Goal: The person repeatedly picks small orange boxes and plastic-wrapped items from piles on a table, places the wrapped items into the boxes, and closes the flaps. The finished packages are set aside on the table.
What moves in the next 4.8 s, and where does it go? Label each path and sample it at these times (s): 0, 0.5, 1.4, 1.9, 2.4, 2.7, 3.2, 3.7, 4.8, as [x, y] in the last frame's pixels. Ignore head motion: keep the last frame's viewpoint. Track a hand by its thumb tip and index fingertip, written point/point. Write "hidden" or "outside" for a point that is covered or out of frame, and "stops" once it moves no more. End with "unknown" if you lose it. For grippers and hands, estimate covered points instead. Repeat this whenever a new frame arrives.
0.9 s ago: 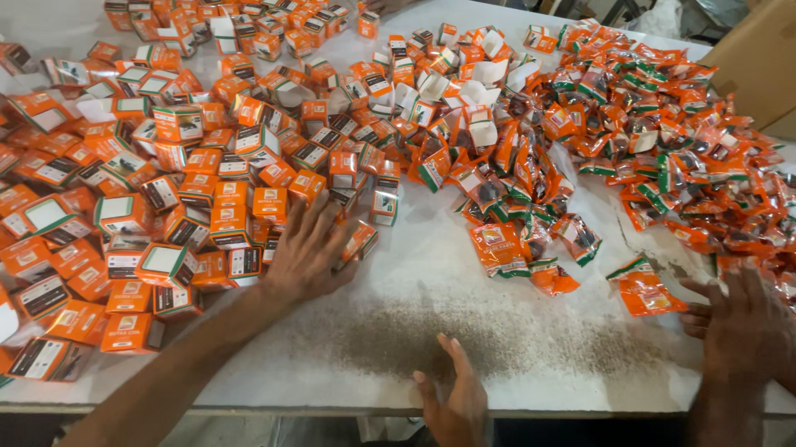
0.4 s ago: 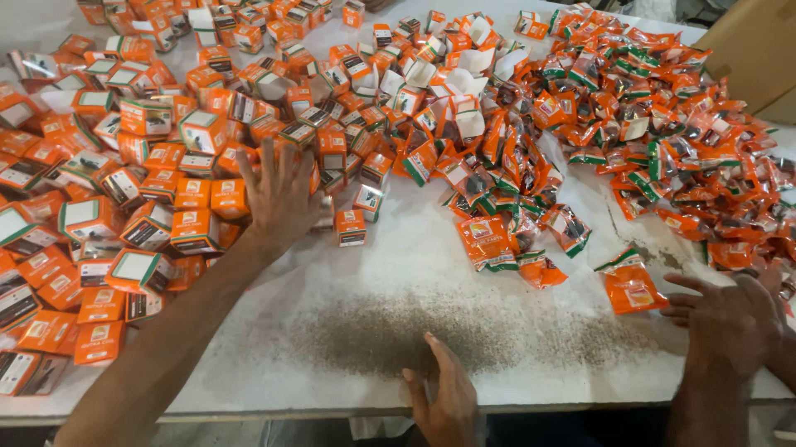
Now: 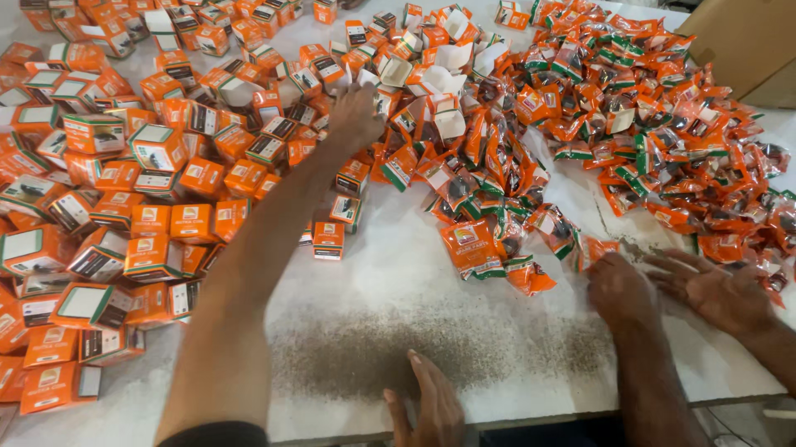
small orange carton: [369, 94] [418, 155] [439, 374] [426, 374] [419, 373] [419, 372] [416, 364] [414, 366] [415, 376]
orange and green plastic packet: [473, 248] [473, 248] [478, 253] [396, 282] [414, 373] [411, 372] [411, 364] [407, 363] hidden
left hand: [392, 112]/[375, 79] [413, 187]/[415, 143] [449, 277]/[496, 262] [400, 308]/[412, 277] [396, 394]/[408, 383] [403, 400]/[420, 374] [413, 362]/[413, 338] [402, 365]/[407, 364] [399, 396]/[410, 382]
right hand: [392, 391]/[418, 358] [397, 387]/[442, 352] [423, 395]/[460, 349] [406, 387]/[444, 357] [402, 393]/[426, 356] [395, 390]/[430, 355] [396, 389]/[429, 356] [402, 389]/[420, 360] [402, 390]/[437, 373]

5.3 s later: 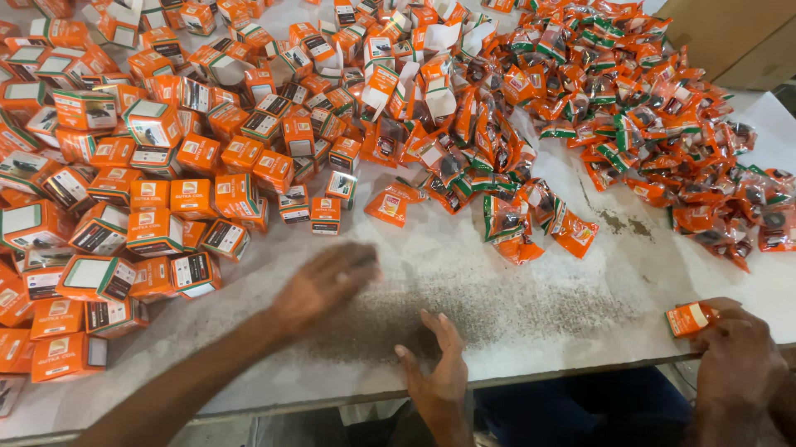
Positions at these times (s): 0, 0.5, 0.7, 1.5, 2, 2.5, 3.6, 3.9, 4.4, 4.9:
small orange carton: [362, 266] [193, 161] stops
small orange carton: [377, 89] [377, 89] [384, 81] [404, 326] [408, 323] [413, 330] [407, 322] [406, 321] [405, 326] [409, 338]
orange and green plastic packet: [393, 204] [393, 204] [393, 204] [403, 195] [389, 256] [409, 330] [401, 324] [399, 321] hidden hidden
left hand: [347, 290]/[370, 270] [365, 109]/[361, 75] [401, 98]/[378, 53] [420, 209]/[415, 179] [383, 277]/[384, 258] [387, 352]/[401, 338] [406, 315]/[405, 308] [392, 310]/[402, 316] [398, 319]/[408, 309] [396, 354]/[412, 331]
right hand: [399, 350]/[440, 319] [394, 345]/[428, 315] [392, 345]/[422, 315] [394, 350]/[427, 317] [399, 344]/[442, 318] [405, 344]/[425, 319] [396, 348]/[411, 322] [396, 345]/[411, 324] [394, 347]/[418, 322] [395, 349]/[429, 334]

